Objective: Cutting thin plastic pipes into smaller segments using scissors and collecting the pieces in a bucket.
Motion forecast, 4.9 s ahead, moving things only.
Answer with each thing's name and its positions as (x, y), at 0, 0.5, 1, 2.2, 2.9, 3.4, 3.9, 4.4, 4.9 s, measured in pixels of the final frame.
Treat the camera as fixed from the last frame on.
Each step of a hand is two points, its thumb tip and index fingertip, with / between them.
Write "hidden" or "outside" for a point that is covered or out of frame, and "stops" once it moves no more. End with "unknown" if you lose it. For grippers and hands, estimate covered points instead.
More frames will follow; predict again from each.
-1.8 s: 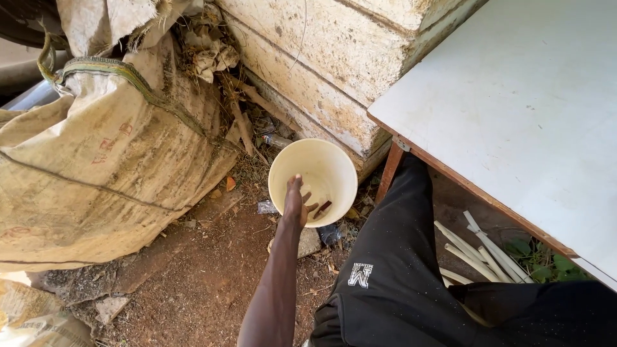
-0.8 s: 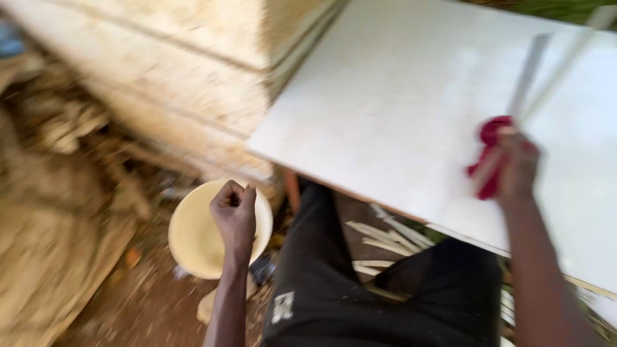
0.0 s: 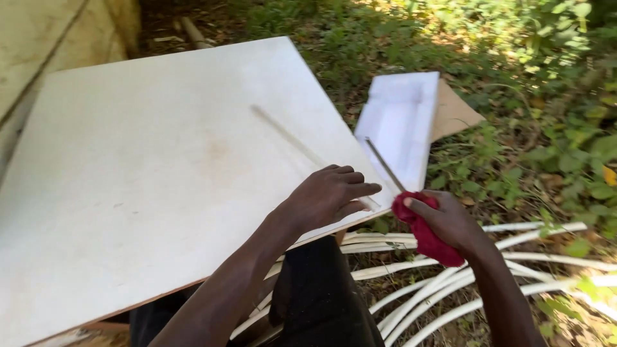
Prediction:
hacksaw blade with red cloth handle: (406, 200) (431, 209) (409, 210) (410, 215) (403, 206) (404, 197) (407, 211) (402, 199) (400, 192)
thin whitish plastic pipe: (313, 159) (304, 184) (301, 219) (299, 212) (296, 215) stops
left hand: (367, 203)/(375, 191) (393, 189)/(397, 183) (397, 197)/(400, 188) (395, 196)/(396, 192) (394, 194)/(394, 191) (393, 195)/(394, 192) (389, 195)/(388, 190) (391, 197)/(391, 193) (391, 199)/(392, 195)
right hand: (399, 201)/(397, 209) (431, 216)/(422, 221) (409, 220)/(409, 227) (413, 225)/(411, 229) (403, 212)/(403, 216) (404, 202)/(405, 204) (408, 219)/(409, 225) (403, 205)/(404, 213) (399, 207)/(400, 217)

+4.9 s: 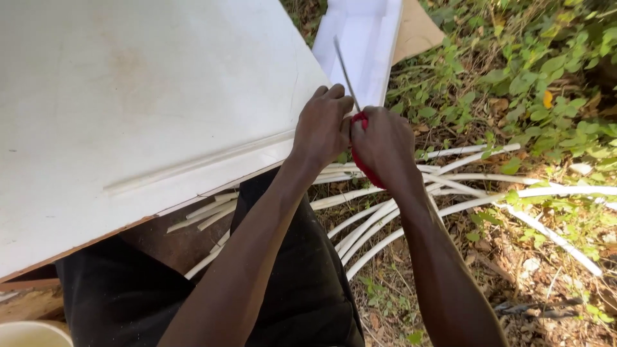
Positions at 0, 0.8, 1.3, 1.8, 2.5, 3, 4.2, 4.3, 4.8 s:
hacksaw blade with red cloth handle: (360, 117) (374, 156) (372, 147) (372, 149) (380, 170) (371, 163) (380, 172) (372, 161) (361, 130)
right hand: (359, 134)/(359, 146) (372, 162)/(372, 172) (370, 158)/(369, 169) (371, 158)/(370, 173) (375, 174)/(375, 186) (366, 169)/(369, 184) (381, 175)/(386, 190) (366, 158)/(372, 174) (361, 138)/(363, 147)

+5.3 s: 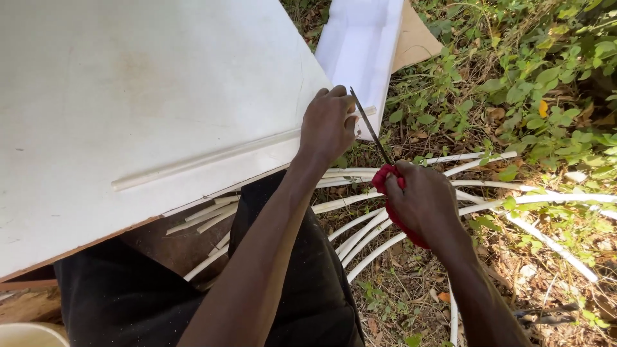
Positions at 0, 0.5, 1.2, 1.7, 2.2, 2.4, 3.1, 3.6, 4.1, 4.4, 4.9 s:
hacksaw blade with red cloth handle: (388, 171) (392, 166) (373, 146) (367, 163) (372, 147) (378, 157) (359, 130) (361, 123) (365, 125) (389, 171) (363, 126)
left hand: (353, 120)/(353, 116) (353, 122)/(353, 118) (355, 126)/(355, 120) (355, 122)/(354, 119) (349, 118)/(351, 107) (352, 119)/(349, 114) (346, 123)/(343, 123) (354, 120)/(354, 120) (355, 117)/(355, 116) (357, 122)/(356, 117) (351, 119)/(352, 114)
right hand: (385, 178)/(387, 191) (398, 172)/(402, 180) (368, 152)/(373, 162) (369, 167)/(366, 180) (366, 158)/(363, 171) (369, 164)/(372, 167) (359, 143)/(369, 158) (361, 135)/(365, 152) (361, 136)/(367, 152) (382, 177)/(385, 189) (362, 138)/(366, 148)

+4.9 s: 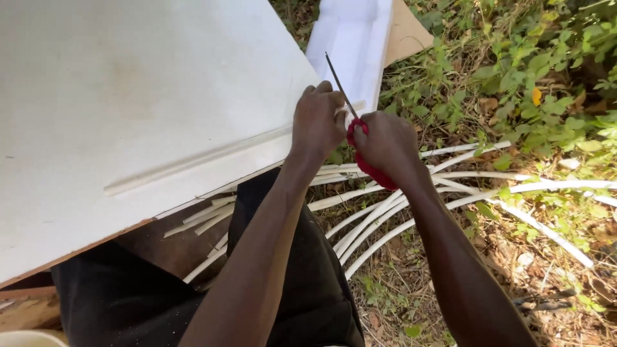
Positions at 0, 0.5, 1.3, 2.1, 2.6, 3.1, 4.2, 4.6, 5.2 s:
hacksaw blade with red cloth handle: (357, 123) (355, 132) (385, 165) (364, 139) (370, 140) (371, 154) (358, 140) (376, 153) (370, 179)
thin whitish plastic pipe: (236, 147) (241, 151) (241, 154) (243, 154) (252, 154) (238, 155) (240, 147) (234, 151) (245, 145)
right hand: (356, 135)/(361, 145) (354, 140)/(354, 150) (387, 169)/(391, 180) (359, 149)/(368, 156) (367, 141)/(378, 150) (367, 151)/(376, 170) (356, 143)/(360, 153) (369, 163)/(369, 175) (372, 184)/(366, 193)

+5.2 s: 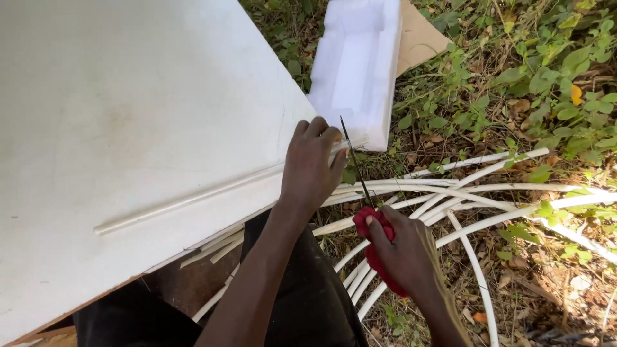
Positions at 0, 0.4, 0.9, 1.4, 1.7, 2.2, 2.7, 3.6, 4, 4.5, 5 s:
hacksaw blade with red cloth handle: (370, 212) (380, 214) (380, 207) (363, 176) (360, 188) (379, 200) (369, 191) (366, 188) (357, 190) (365, 185) (354, 164)
right hand: (372, 218)/(368, 228) (381, 218)/(374, 225) (380, 208)/(384, 210) (360, 187)/(363, 189) (360, 195)/(358, 205) (382, 206)/(381, 209) (370, 202)/(373, 202) (365, 201)/(367, 208) (355, 195)/(353, 198) (370, 191)/(364, 190) (353, 174)/(352, 183)

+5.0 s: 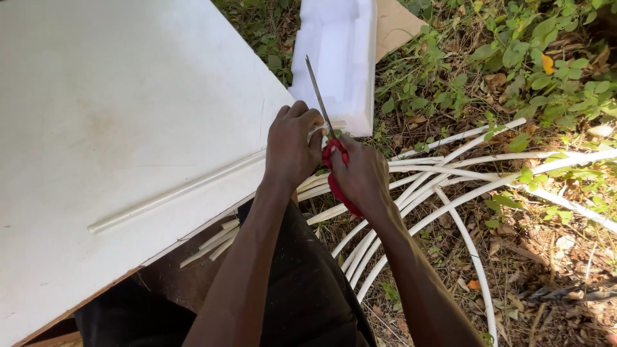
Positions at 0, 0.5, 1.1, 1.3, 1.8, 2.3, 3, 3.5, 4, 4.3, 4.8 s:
hacksaw blade with red cloth handle: (334, 145) (345, 183) (356, 191) (351, 182) (340, 143) (338, 172) (331, 143) (377, 169) (191, 115) (70, 151) (82, 127)
thin whitish plastic pipe: (218, 175) (214, 185) (208, 166) (219, 162) (222, 159) (217, 165) (216, 161) (207, 169) (162, 122) (34, 165) (79, 127)
left hand: (320, 132)/(320, 129) (316, 129)/(315, 126) (310, 133)/(314, 129) (321, 138)/(322, 127) (325, 138)/(324, 135) (325, 134)/(322, 133) (324, 137)/(320, 135) (316, 135)/(315, 131) (186, 175)/(196, 162) (93, 234)/(96, 232) (97, 252)/(84, 235)
right hand: (333, 154)/(334, 163) (346, 190)/(344, 194) (360, 197)/(353, 200) (356, 188)/(352, 190) (345, 149)/(342, 151) (340, 182)/(337, 187) (335, 151)/(333, 155) (379, 173)/(371, 181) (171, 103)/(186, 133) (68, 152)/(82, 166) (81, 134)/(96, 140)

